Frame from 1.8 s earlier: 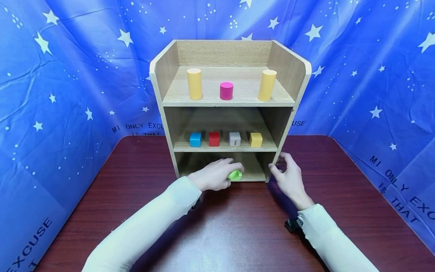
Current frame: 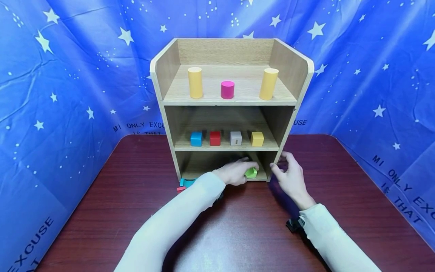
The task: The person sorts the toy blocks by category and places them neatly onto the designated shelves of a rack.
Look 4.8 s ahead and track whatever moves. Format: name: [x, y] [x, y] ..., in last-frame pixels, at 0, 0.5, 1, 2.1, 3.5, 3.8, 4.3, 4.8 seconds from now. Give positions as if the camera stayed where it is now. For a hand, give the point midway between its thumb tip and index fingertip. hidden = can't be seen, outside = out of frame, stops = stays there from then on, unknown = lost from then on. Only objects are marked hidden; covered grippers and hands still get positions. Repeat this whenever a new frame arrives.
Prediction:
left hand: [254, 175] [255, 175] [255, 173] [241, 174] [215, 183] [210, 184] [202, 186] [195, 189]

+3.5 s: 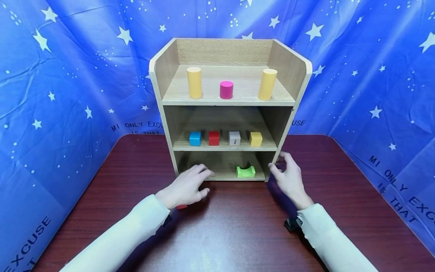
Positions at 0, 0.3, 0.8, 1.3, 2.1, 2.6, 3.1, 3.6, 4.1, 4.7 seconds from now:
red arch block: [181, 206] [181, 206] [181, 206] [181, 206] [181, 206] [183, 195] [183, 196] [183, 197] [184, 197] [188, 196]
left hand: [214, 183] [208, 184] [201, 186] [193, 189] [189, 193] [187, 196] [187, 198] [186, 200] [185, 201] [189, 200]

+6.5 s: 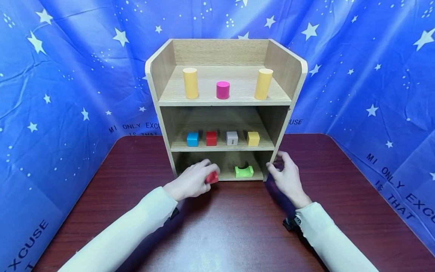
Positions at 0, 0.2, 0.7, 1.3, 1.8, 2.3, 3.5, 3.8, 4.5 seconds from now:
red arch block: [211, 178] [215, 177] [220, 174] [223, 173] [224, 173] [223, 174] stops
left hand: [216, 181] [219, 180] [224, 177] [226, 176] [226, 177] [226, 177] [227, 174] [224, 174] [213, 179]

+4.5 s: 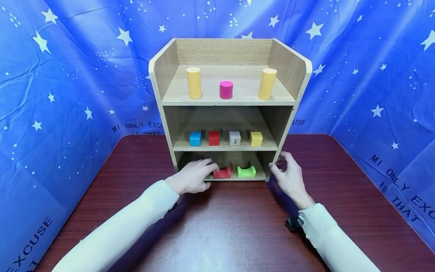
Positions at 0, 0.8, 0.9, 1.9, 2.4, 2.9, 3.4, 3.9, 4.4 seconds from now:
left hand: [216, 179] [206, 182] [204, 182] [196, 185] [197, 187] [196, 187] [196, 189] [198, 187] [203, 183]

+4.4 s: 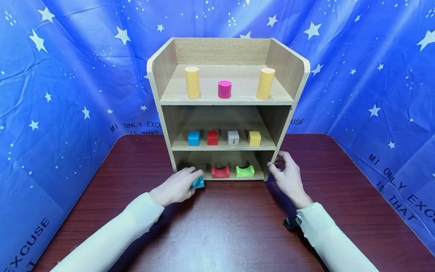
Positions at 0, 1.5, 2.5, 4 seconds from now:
blue arch block: [198, 183] [202, 173] [202, 172] [199, 172]
left hand: [201, 182] [206, 173] [208, 172] [205, 176]

